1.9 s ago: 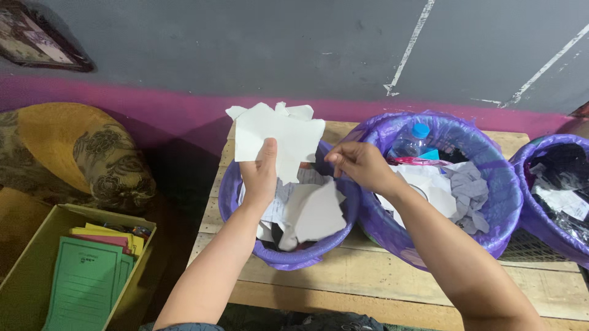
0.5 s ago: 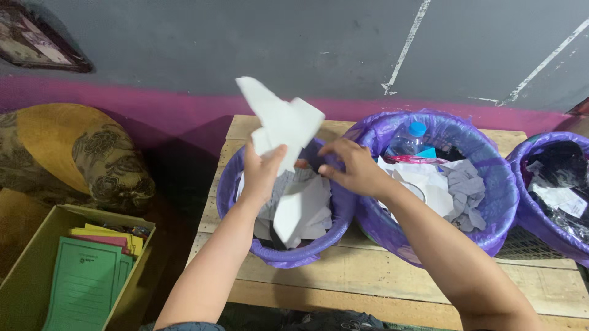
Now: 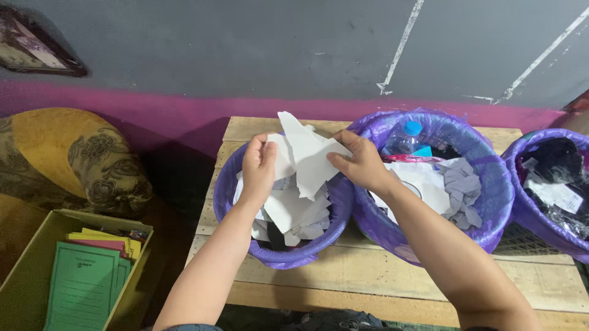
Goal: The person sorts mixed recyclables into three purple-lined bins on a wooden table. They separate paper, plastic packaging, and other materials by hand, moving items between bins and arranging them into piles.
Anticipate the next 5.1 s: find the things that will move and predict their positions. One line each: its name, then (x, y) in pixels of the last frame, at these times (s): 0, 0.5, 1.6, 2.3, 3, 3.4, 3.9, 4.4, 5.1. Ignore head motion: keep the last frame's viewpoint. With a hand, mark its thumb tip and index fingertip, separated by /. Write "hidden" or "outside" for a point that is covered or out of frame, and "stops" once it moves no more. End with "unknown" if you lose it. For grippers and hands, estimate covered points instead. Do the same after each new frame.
stack of torn white cardboard pieces: (304, 154) (303, 175) (308, 199) (298, 188) (298, 188) (298, 188) hidden hidden hidden
white cardboard cutout with round hole: (419, 188) (419, 188) (419, 188) (428, 206) (430, 161) (410, 153) (308, 189) (304, 203) (299, 197)
left hand: (272, 142)/(277, 140) (271, 151)/(271, 135) (298, 174)/(309, 167) (393, 178)/(408, 181) (374, 135)/(380, 136) (372, 142)/(372, 134) (288, 169)/(293, 151) (301, 232)/(304, 206) (375, 188)/(385, 160)
right hand: (330, 156)/(327, 144) (321, 175)/(318, 168) (394, 197)/(385, 161) (398, 207)/(400, 180) (416, 135)/(418, 130) (425, 125)/(409, 130) (334, 188)/(333, 158) (316, 229)/(314, 227) (402, 181)/(392, 154)

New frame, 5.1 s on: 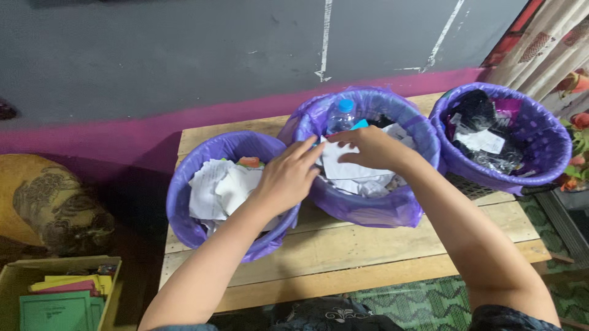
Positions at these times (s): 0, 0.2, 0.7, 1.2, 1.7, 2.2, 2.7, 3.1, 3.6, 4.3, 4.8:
colorful cereal flyer with white back: (350, 162) (356, 163) (362, 151) (362, 138) (355, 138) (333, 146) (247, 175) (240, 203) (247, 198) (247, 188) (247, 188)
left hand: (315, 174)/(319, 146) (347, 155)/(364, 136) (355, 163)/(351, 121) (332, 139)/(329, 126) (317, 137)/(323, 132) (295, 142)/(308, 141) (205, 171)/(229, 162) (241, 197)/(248, 189) (251, 220)/(248, 201) (320, 165)/(324, 161) (340, 163)/(346, 156)
right hand: (341, 163)/(329, 140) (366, 188)/(353, 144) (367, 147)/(361, 142) (376, 136)/(380, 128) (381, 134)/(386, 128) (366, 152)/(355, 144) (295, 178)/(283, 176) (271, 216)/(262, 207) (272, 222)/(267, 217) (363, 136)/(360, 128) (352, 159)/(338, 148)

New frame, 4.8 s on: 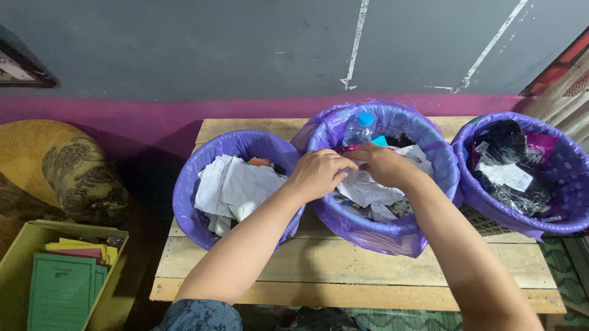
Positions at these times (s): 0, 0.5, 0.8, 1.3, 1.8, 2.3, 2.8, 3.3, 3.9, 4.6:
large crumpled white paper sheet: (370, 188) (372, 193) (368, 153) (365, 140) (357, 145) (349, 142) (343, 142) (346, 126) (254, 180) (247, 196)
left hand: (345, 175)/(352, 169) (349, 174)/(356, 154) (342, 154)/(325, 118) (337, 144)/(335, 132) (329, 135)/(317, 133) (311, 124)/(298, 116) (286, 120)/(289, 114) (303, 126)/(288, 101) (214, 166)/(205, 134) (241, 231)/(252, 202)
right hand: (360, 171)/(347, 158) (351, 173)/(347, 161) (387, 119)/(395, 119) (398, 121)/(406, 120) (388, 128)/(394, 124) (394, 118)/(393, 125) (392, 117)/(392, 125) (392, 122)/(391, 121) (296, 177)/(287, 158) (267, 234)/(266, 227)

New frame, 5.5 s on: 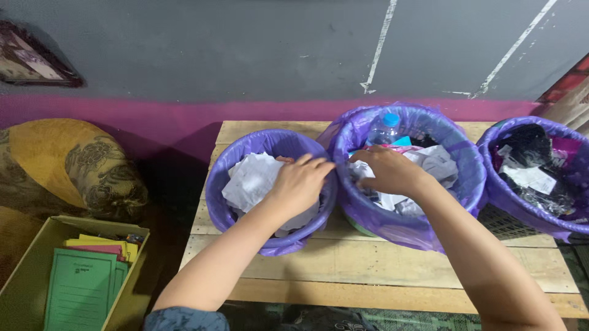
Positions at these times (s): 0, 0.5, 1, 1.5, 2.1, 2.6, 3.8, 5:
blue discount flyer with white back: (382, 188) (384, 164) (368, 152) (364, 149) (332, 149) (268, 182) (271, 189) (270, 180)
wrinkled white paper piece: hidden hidden hidden hidden hidden (374, 169) (374, 169) (373, 183)
left hand: (323, 180)/(333, 163) (376, 167)/(370, 130) (346, 138)/(340, 110) (334, 133)/(327, 106) (287, 140)/(289, 136) (236, 179)/(237, 183) (258, 209)/(263, 194) (361, 172)/(371, 161)
right hand: (362, 185)/(353, 158) (418, 138)/(404, 131) (393, 144)/(395, 126) (397, 138)/(393, 132) (371, 160)/(365, 153) (311, 196)/(304, 198) (309, 209)/(285, 214) (375, 180)/(376, 174)

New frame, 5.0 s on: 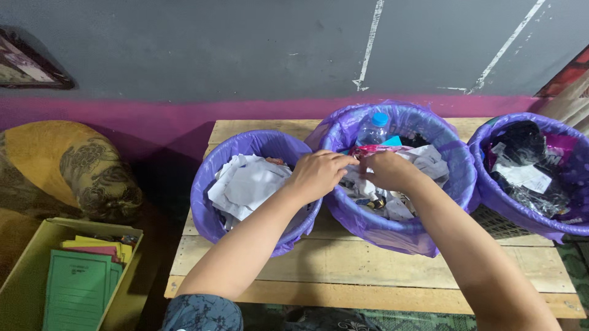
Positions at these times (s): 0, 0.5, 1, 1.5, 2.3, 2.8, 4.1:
wrinkled white paper piece: (361, 182) (356, 160) (344, 149) (337, 146) (351, 143) (346, 144) (328, 141)
left hand: (345, 172)/(355, 160) (350, 162)/(336, 122) (324, 137)/(321, 123) (303, 127)/(302, 133) (298, 125)/(294, 119) (296, 127)/(293, 118) (291, 136)/(276, 107)
right hand: (363, 178)/(364, 173) (368, 143)/(365, 144) (356, 170)/(361, 138) (365, 166)/(364, 145) (386, 141)/(389, 124) (390, 125)/(380, 136) (378, 126)/(374, 138)

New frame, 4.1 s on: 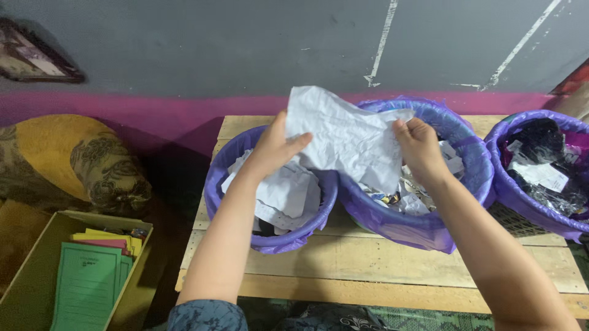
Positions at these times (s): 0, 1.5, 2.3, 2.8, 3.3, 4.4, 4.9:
wrinkled white paper piece: (346, 136) (279, 187) (258, 181) (263, 183) stops
crumpled grayish paper: (449, 160) (449, 160) (449, 160) (449, 160) (457, 160) (394, 145) (373, 146)
left hand: (309, 131)/(294, 102) (272, 222)/(275, 192) (297, 200)/(301, 183) (367, 168)/(374, 157) (370, 169)/(375, 156) (383, 178)/(370, 132) (356, 157)/(347, 119)
right hand: (396, 122)/(391, 134) (297, 229)/(300, 218) (329, 173)/(332, 171) (374, 190)/(367, 160) (402, 153)/(394, 143) (409, 131)/(414, 129) (395, 140)/(396, 137)

